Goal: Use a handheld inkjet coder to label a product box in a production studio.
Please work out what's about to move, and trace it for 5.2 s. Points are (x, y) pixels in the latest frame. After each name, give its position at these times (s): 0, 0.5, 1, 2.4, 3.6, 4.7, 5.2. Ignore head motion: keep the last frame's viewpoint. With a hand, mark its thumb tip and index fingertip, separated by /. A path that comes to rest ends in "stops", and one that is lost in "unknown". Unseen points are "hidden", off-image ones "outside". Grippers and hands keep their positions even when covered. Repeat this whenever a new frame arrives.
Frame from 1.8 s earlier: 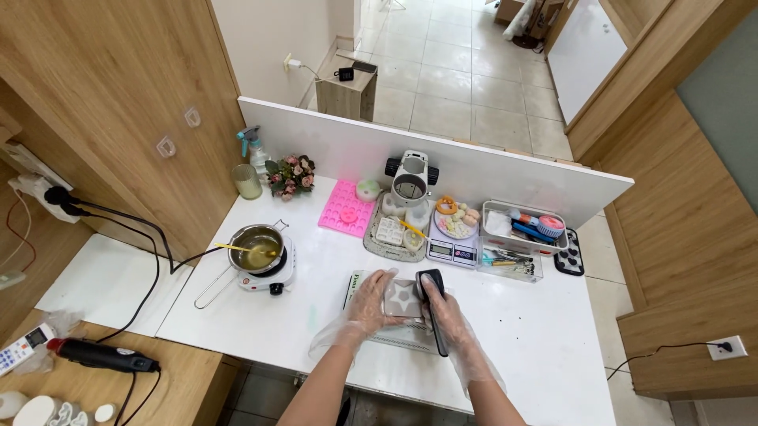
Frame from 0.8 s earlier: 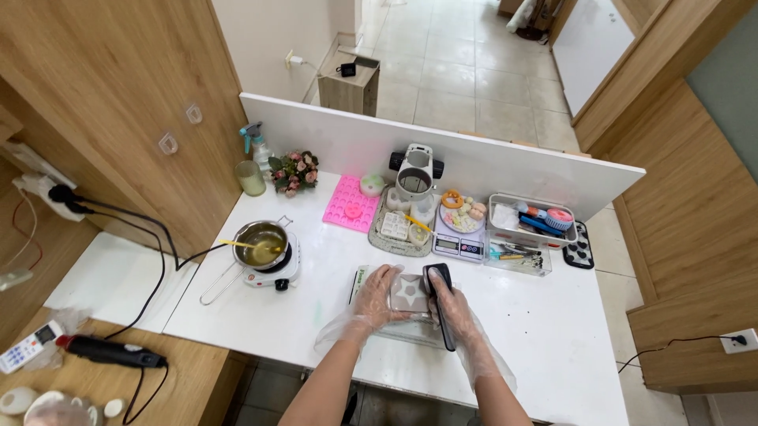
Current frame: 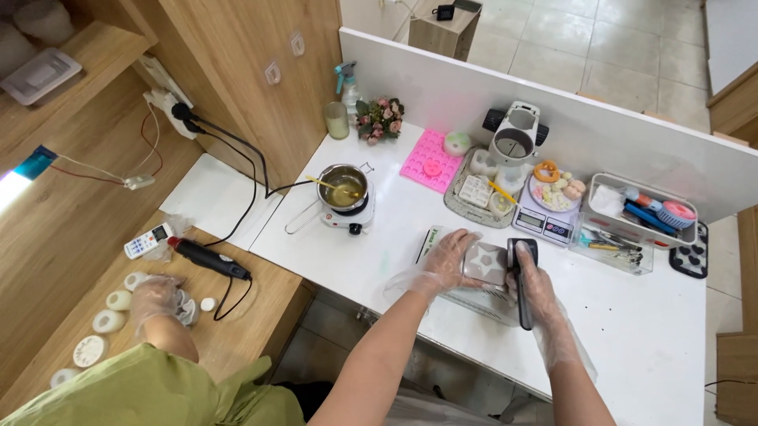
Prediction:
left hand: (485, 290)/(476, 235) (487, 292)/(482, 237) (487, 293)/(479, 237) (482, 289)/(480, 234) (485, 293)/(481, 236) (479, 296)/(475, 236) (461, 212)/(452, 174)

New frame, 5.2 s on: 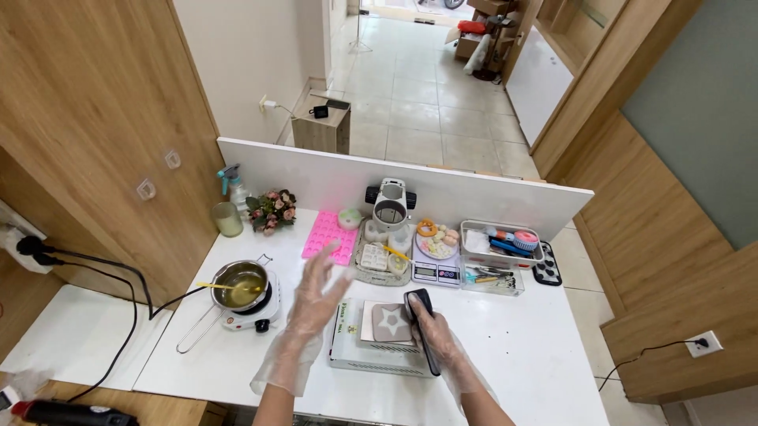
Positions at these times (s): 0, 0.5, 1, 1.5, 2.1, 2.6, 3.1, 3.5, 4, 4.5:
black handheld inkjet coder: (419, 316) (429, 313) (424, 315) (436, 314) (416, 344) (416, 344) (401, 332) (408, 330) (395, 335) (393, 341)
left hand: (354, 279)/(339, 246) (289, 229)/(294, 184) (422, 351)/(413, 277) (385, 335)/(350, 293) (421, 270)/(389, 236) (420, 268)/(387, 235) (416, 274)/(393, 238) (410, 265)/(380, 229) (408, 276)/(384, 237) (398, 275)/(375, 249)
right hand: (413, 298)/(414, 328) (421, 296)/(421, 323) (414, 303)/(406, 313) (417, 311)/(424, 324) (387, 340)/(391, 342) (393, 350)/(394, 347) (378, 342)/(381, 342) (385, 339)/(385, 340) (375, 351)/(379, 348) (375, 360)/(375, 358)

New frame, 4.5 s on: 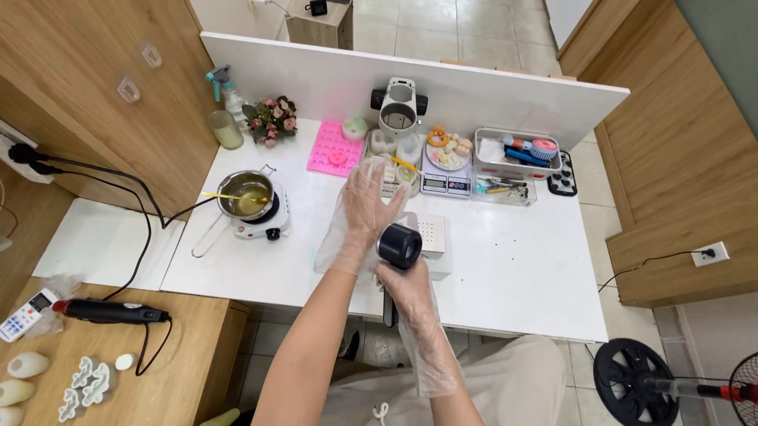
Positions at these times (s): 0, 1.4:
black handheld inkjet coder: (399, 251) (398, 285)
left hand: (405, 189)/(381, 161) (322, 169)/(338, 153)
right hand: (381, 268)/(381, 267) (378, 300)/(382, 305)

